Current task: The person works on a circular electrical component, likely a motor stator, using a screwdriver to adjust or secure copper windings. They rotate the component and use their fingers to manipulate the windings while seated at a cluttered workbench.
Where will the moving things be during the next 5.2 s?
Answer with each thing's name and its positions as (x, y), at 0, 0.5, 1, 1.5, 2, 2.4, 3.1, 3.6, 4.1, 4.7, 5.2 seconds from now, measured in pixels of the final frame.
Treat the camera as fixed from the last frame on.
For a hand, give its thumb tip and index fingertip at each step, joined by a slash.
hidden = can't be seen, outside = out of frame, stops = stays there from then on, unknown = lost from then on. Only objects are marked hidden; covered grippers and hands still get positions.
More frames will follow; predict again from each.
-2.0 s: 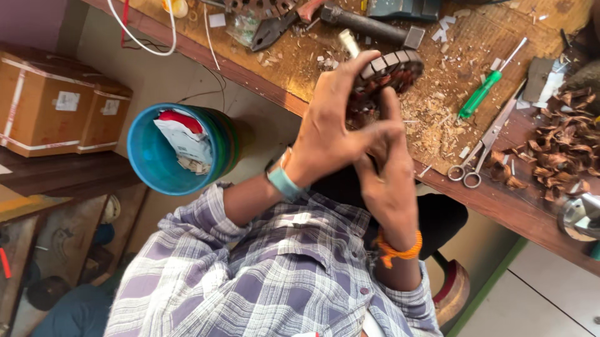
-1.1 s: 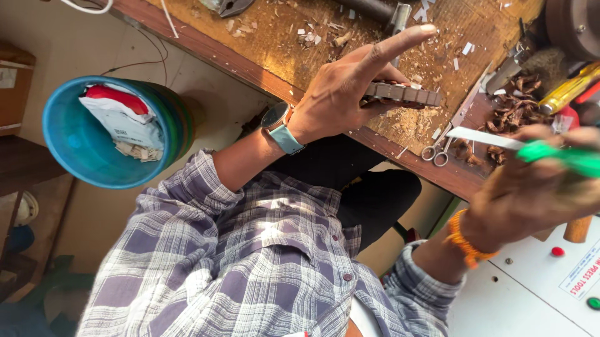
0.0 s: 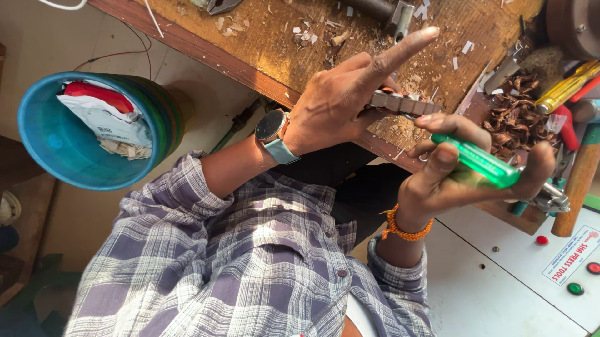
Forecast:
round motor stator with shaft: (397, 103) (398, 110) (405, 98) (410, 106) (410, 98) (414, 91) (413, 100) (411, 101) (411, 97) (423, 97) (421, 104)
green-handled screwdriver: (461, 154) (458, 163) (544, 84) (470, 28) (467, 13) (469, 3) (452, 149) (407, 151) (410, 147) (409, 151) (403, 148)
left hand: (387, 116)/(418, 37) (401, 125)/(425, 30) (399, 110)/(411, 81) (395, 116)/(414, 88) (398, 109)/(420, 74) (404, 106)/(431, 67) (402, 108)/(416, 77) (395, 110)/(406, 76) (394, 111)/(405, 83) (407, 111)/(442, 82) (405, 120)/(447, 89)
right hand: (458, 146)/(538, 151) (457, 159)/(512, 165) (563, 89)/outside (464, 28)/(474, 11) (469, 14)/outside (480, 0)/outside (462, 183)/(466, 150) (413, 162)/(421, 140) (438, 174)/(420, 140) (429, 174)/(420, 145) (422, 171)/(416, 140)

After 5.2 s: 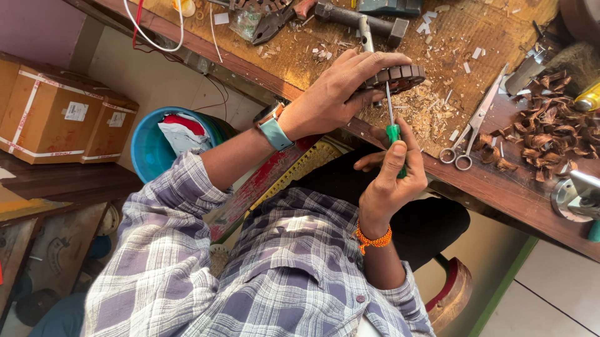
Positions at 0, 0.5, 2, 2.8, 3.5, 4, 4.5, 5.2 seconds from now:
round motor stator with shaft: (390, 79) (392, 84) (376, 122) (387, 69) (386, 75) (386, 85) (384, 96) (408, 100)
green-handled screwdriver: (393, 133) (394, 139) (418, 115) (467, 87) (522, 101) (429, 101) (416, 110) (509, 170)
left hand: (383, 98)/(406, 59) (382, 104)/(407, 67) (373, 142)/(390, 63) (383, 91)/(393, 35) (382, 89)/(395, 55) (379, 99)/(396, 67) (375, 107)/(379, 82) (403, 109)/(403, 79)
right hand: (402, 143)/(400, 120) (402, 148)/(400, 126) (390, 125)/(394, 117) (460, 83)/(469, 56) (487, 78)/(497, 76) (392, 93)/(407, 64) (388, 105)/(402, 80) (491, 171)/(489, 161)

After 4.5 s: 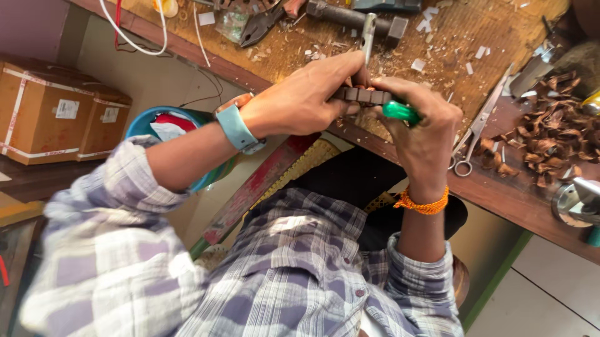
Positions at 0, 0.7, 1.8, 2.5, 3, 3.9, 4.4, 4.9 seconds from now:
round motor stator with shaft: (362, 95) (387, 100) (388, 88) stops
green-handled screwdriver: (396, 110) (490, 176) (452, 144) (456, 127) (456, 95) (468, 119) (457, 113) (475, 87)
left hand: (353, 107)/(356, 80) (382, 109)/(382, 77) (379, 102)/(383, 68) (377, 107)/(389, 60) (376, 97)/(386, 63) (378, 88)/(381, 62) (373, 89)/(378, 66) (377, 93)/(382, 65)
right hand: (367, 105)/(379, 79) (471, 177)/(471, 166) (441, 139)/(528, 136) (438, 136)/(559, 131) (424, 91)/(457, 85) (468, 115)/(502, 109) (455, 111)/(485, 98) (481, 81)/(502, 65)

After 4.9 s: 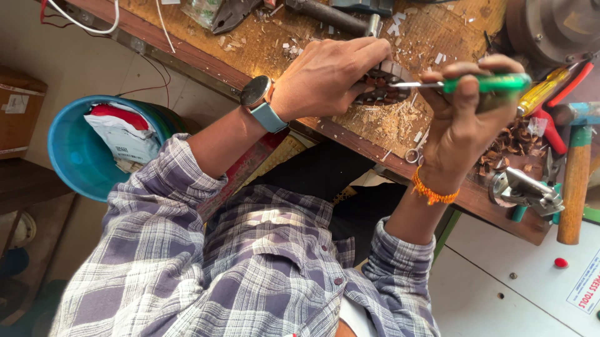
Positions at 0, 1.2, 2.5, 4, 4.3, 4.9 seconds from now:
green-handled screwdriver: (464, 84) (463, 86) (460, 87) (472, 95) (451, 98) (408, 124)
left hand: (370, 86)/(381, 59) (370, 82)/(377, 54) (373, 81)/(383, 61) (383, 87)/(384, 64) (384, 84)/(387, 62) (371, 81)/(389, 49)
right hand: (472, 79)/(485, 66) (473, 85)/(485, 71) (446, 85)/(475, 77) (477, 103)/(483, 90) (440, 101)/(456, 91) (396, 108)/(413, 102)

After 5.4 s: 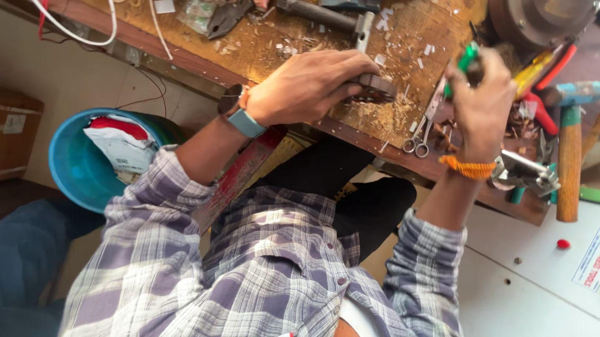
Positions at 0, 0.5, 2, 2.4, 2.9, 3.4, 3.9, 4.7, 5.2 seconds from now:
round motor stator with shaft: (369, 88) (366, 90) (376, 80) (385, 76) (387, 76) (391, 77) (391, 81) (383, 81) (378, 79)
green-handled screwdriver: (463, 66) (441, 46) stops
small white insulation piece: hidden hidden (451, 95) (446, 121) (430, 128) (436, 124) (422, 124) (406, 97) (391, 90)
left hand: (362, 92)/(376, 69) (360, 99)/(364, 78) (366, 96)/(377, 63) (376, 87)/(392, 51) (377, 88)/(395, 54) (380, 90)/(398, 56) (381, 95)/(399, 61) (375, 89)/(390, 60) (378, 101)/(393, 63)
right hand: (455, 63)/(470, 49) (378, 97)/(384, 75) (449, 109)/(456, 94) (444, 129)/(449, 123) (431, 132)/(446, 121) (436, 134)/(445, 126) (421, 130)/(428, 125) (413, 93)/(419, 96) (397, 86)/(400, 86)

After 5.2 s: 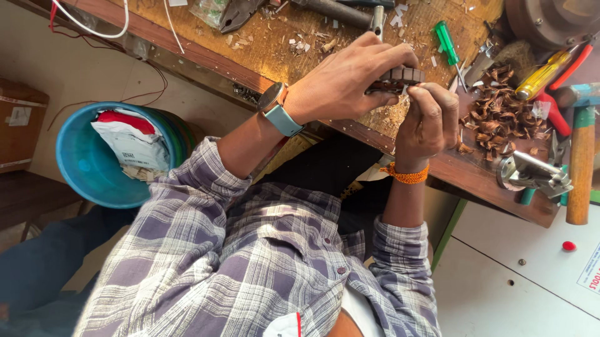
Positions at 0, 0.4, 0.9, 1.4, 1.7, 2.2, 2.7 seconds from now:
round motor stator with shaft: (394, 80) (389, 80) (392, 87) (398, 86) (395, 66) (361, 91) (363, 74)
small white insulation piece: (406, 90) (392, 90) (395, 96) hidden hidden hidden hidden
left hand: (392, 102)/(409, 64) (374, 88)/(404, 48) (383, 101)/(380, 82) (389, 100)/(380, 83) (383, 92)/(392, 59) (494, 109)/(586, 62) (516, 107)/(571, 73)
right hand: (412, 87)/(415, 86) (396, 91)/(403, 90) (404, 100)/(402, 99) (402, 95)/(401, 95) (400, 86)/(407, 79) (363, 100)/(398, 70) (379, 86)/(398, 67)

